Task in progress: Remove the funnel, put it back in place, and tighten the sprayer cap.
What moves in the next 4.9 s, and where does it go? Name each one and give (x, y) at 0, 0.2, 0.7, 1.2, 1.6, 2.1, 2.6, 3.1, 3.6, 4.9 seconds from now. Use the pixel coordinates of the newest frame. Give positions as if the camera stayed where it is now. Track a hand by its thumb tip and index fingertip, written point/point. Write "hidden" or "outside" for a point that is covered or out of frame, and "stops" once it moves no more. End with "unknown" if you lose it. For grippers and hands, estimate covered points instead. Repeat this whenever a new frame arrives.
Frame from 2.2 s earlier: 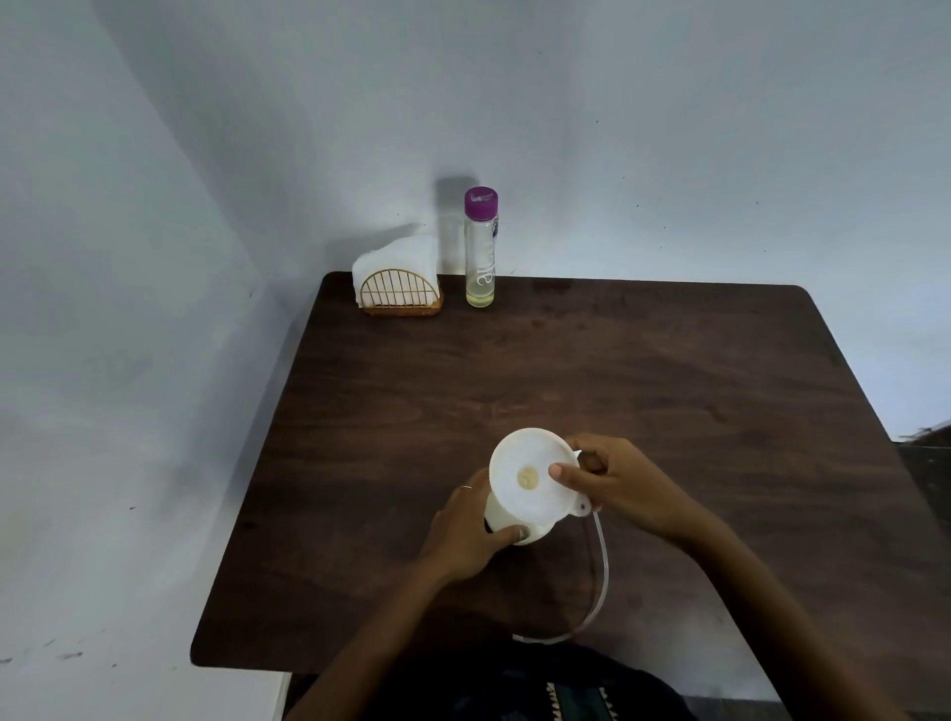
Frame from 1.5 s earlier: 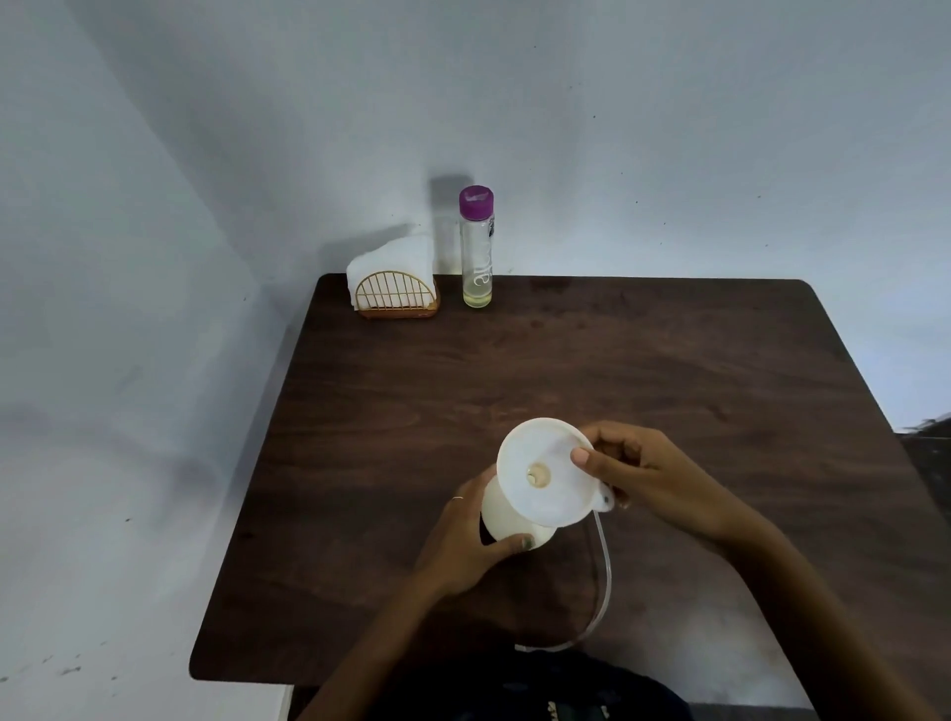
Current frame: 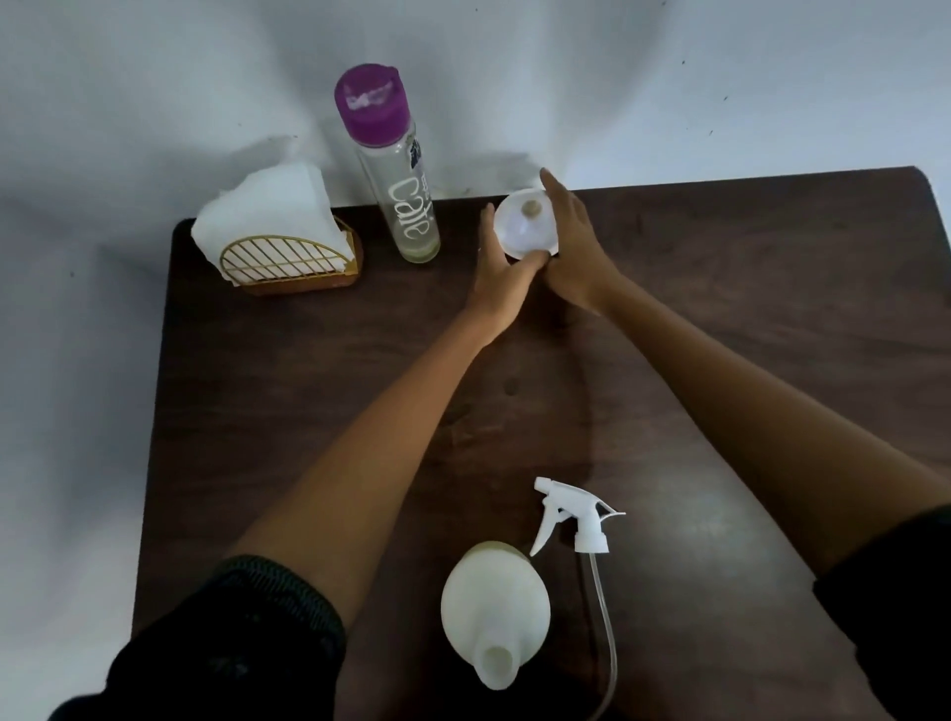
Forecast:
translucent spray bottle body: (495, 607) (495, 607) (495, 607) (495, 607) (495, 607) (495, 607) (495, 607) (520, 619) (518, 612) (505, 611)
white trigger sprayer head with tube: (574, 508) (574, 508) (574, 508) (568, 506) (582, 514) (662, 474) (891, 464) (832, 430) (813, 478) (504, 607)
left hand: (549, 253)/(493, 213) (544, 254)/(482, 218) (450, 458)/(459, 434) (426, 620)/(443, 626) outside outside outside (527, 691)/(556, 664) (533, 711)/(541, 649) (511, 681)/(502, 619)
right hand: (539, 259)/(547, 173) (534, 251)/(566, 167) (615, 455)/(630, 441) (562, 540)/(602, 507) (580, 541)/(612, 520) (671, 512)/(698, 485) (949, 514)/(910, 472) (873, 485)/(843, 389) (761, 511)/(880, 502) (476, 671)/(504, 630)

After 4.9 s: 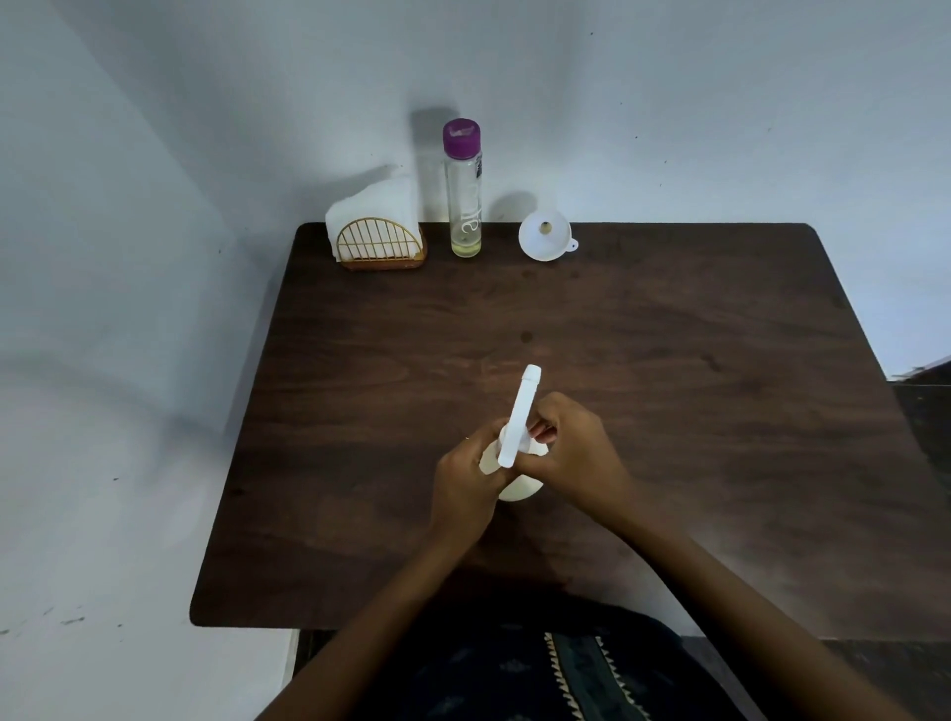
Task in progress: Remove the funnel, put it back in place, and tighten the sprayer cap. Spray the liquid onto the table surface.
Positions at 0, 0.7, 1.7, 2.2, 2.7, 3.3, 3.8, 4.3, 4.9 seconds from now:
translucent spray bottle body: (516, 479) (521, 478) (519, 478) (514, 478) (518, 481) (586, 517) (646, 532) (734, 586) (637, 487)
white trigger sprayer head with tube: (520, 416) (528, 424) (526, 424) (530, 426) (538, 442) (519, 426) (604, 424) (695, 459) (658, 392)
left hand: (524, 449)/(519, 422) (519, 454)/(518, 418) (522, 461)/(514, 428) (521, 468)/(513, 434) (532, 478)/(515, 446) (623, 529)/(558, 468) (699, 554)/(619, 480) (780, 593)/(713, 500) (661, 499)/(625, 443)
right hand: (501, 447)/(520, 426) (507, 455)/(513, 423) (493, 454)/(513, 428) (492, 446)/(527, 441) (486, 429)/(552, 392) (485, 410)/(489, 450) (571, 404)/(559, 426) (651, 433)/(642, 472) (627, 424)/(653, 410)

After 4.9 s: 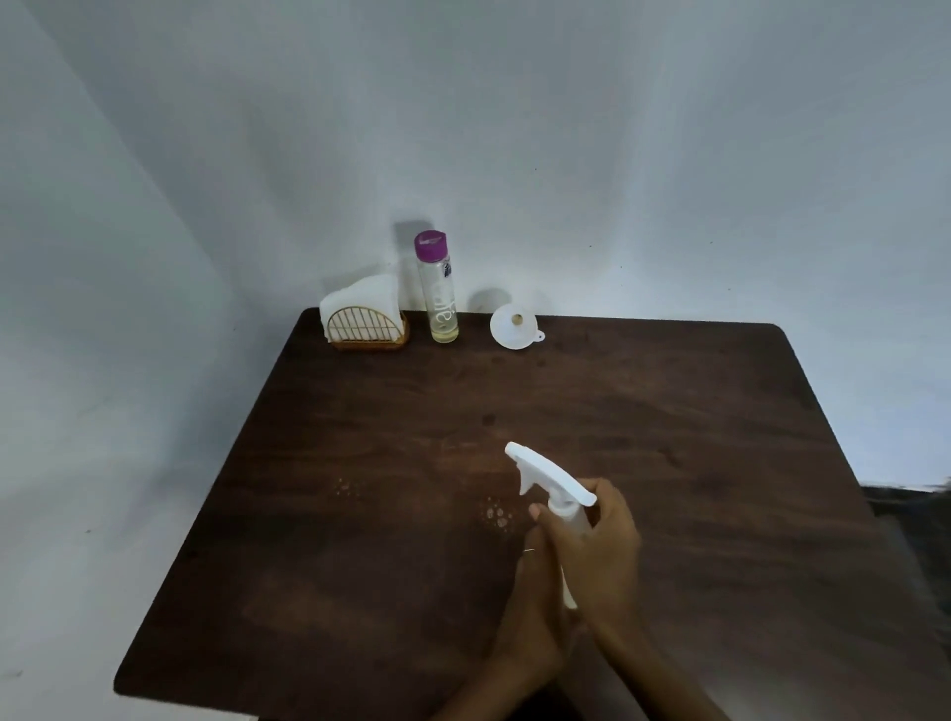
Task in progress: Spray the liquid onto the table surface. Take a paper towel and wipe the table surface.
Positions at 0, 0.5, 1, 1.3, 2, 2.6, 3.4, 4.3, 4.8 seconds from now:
translucent spray bottle body: (569, 580) (594, 410) (601, 328) stops
white trigger sprayer head with tube: (551, 477) (595, 317) (606, 258) stops
left hand: (582, 593)/(554, 530) (618, 408)/(576, 362) (626, 344)/(586, 299) (624, 347)/(585, 301) (476, 404)/(475, 377) (337, 351)/(334, 327) (375, 286)/(376, 263) (361, 275)/(363, 274) (365, 302)/(369, 285)
right hand: (538, 508)/(559, 496) (581, 346)/(605, 325) (595, 286)/(612, 270) (597, 288)/(613, 271) (486, 387)/(483, 377) (362, 321)/(369, 313) (387, 287)/(393, 290) (393, 287)/(392, 289) (396, 301)/(391, 294)

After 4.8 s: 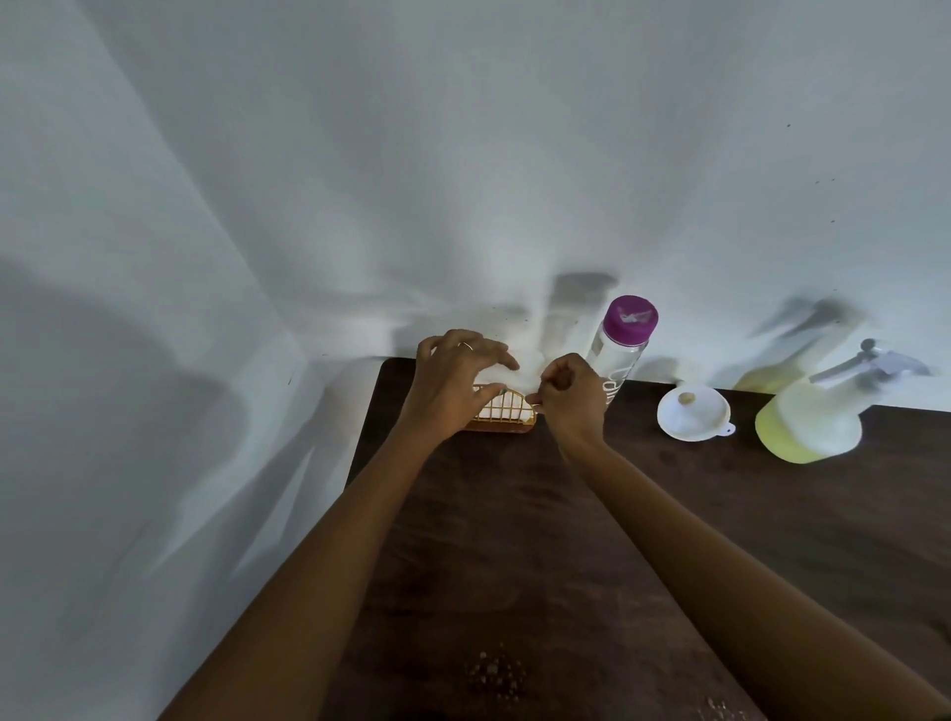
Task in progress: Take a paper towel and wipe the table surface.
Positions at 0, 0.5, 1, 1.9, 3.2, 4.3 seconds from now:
white paper towel: hidden (508, 376) (517, 360) (555, 394) outside outside
left hand: (504, 384)/(510, 360) (509, 389)/(511, 363) (489, 381)/(469, 350) (445, 377)/(477, 374) outside outside/(667, 667)
right hand: (547, 383)/(545, 376) (519, 382)/(522, 380) (553, 346)/(552, 348) (620, 333)/(606, 339) outside outside

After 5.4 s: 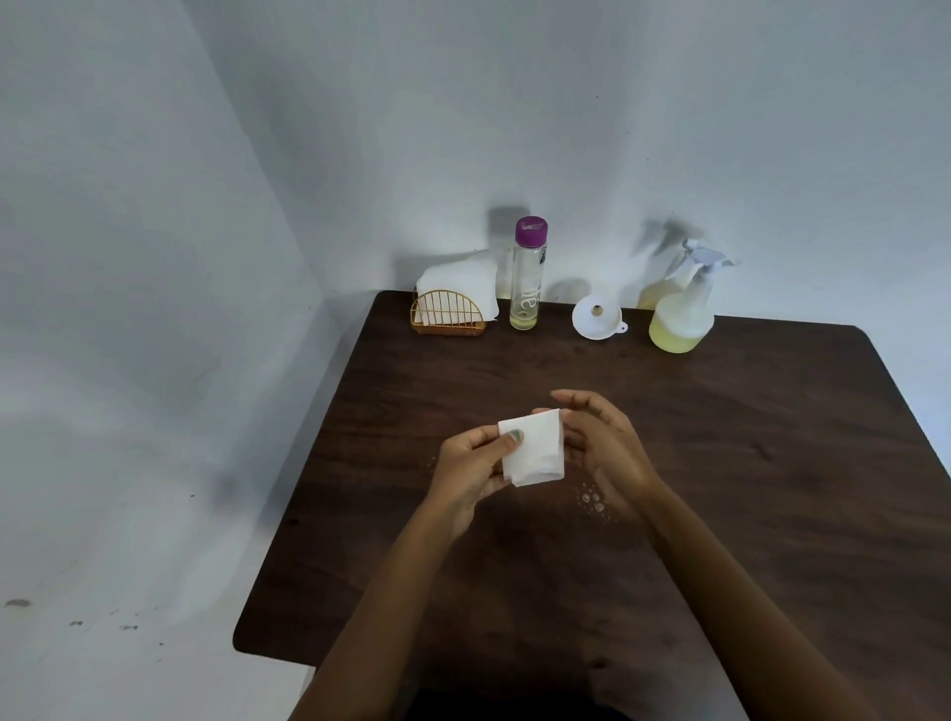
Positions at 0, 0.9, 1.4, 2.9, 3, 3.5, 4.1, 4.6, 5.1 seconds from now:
white paper towel: (533, 447) (518, 385) (405, 475) (461, 512) (550, 420) (452, 656) (530, 504) (681, 426) (604, 503)
left hand: (519, 438)/(516, 432) (352, 517)/(341, 510) (342, 522)/(331, 515) (381, 528)/(367, 517) (389, 531)/(373, 521) (414, 531)/(395, 520) (451, 533)/(427, 520) (457, 536)/(436, 520) (464, 535)/(441, 522)
right hand: (558, 415)/(548, 400) (513, 409)/(514, 374) (412, 492)/(387, 478) (471, 530)/(448, 511) (554, 422)/(542, 409) (457, 645)/(442, 636) (530, 517)/(536, 507) (695, 449)/(687, 407) (623, 522)/(599, 490)

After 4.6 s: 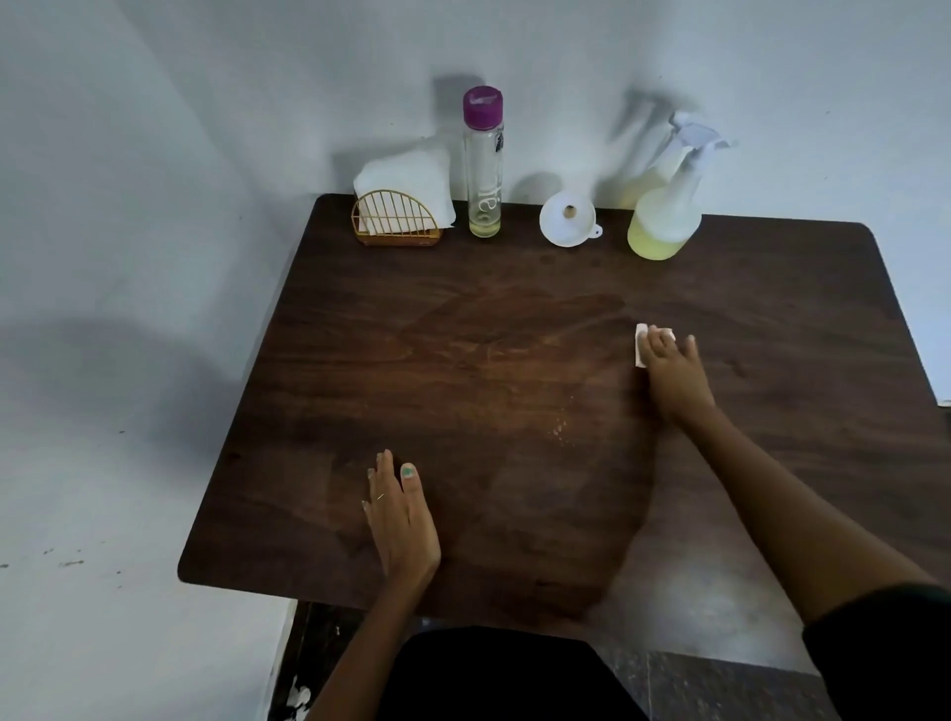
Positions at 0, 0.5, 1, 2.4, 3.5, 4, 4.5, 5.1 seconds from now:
white paper towel: (652, 343) (562, 427) (498, 524) (501, 488) (486, 475) (496, 423) (556, 369) (296, 464)
left hand: (401, 467)/(383, 450) (409, 466)/(389, 452) (417, 468)/(397, 451) (488, 470)/(491, 469) (483, 455)/(491, 454) (452, 439)/(451, 432) (371, 443)/(370, 431) (263, 475)/(259, 473)
right hand: (665, 367)/(660, 322) (581, 446)/(558, 414) (509, 555)/(492, 520) (513, 494)/(490, 470) (485, 461)/(481, 447) (500, 416)/(495, 411) (523, 391)/(553, 369) (320, 521)/(305, 472)

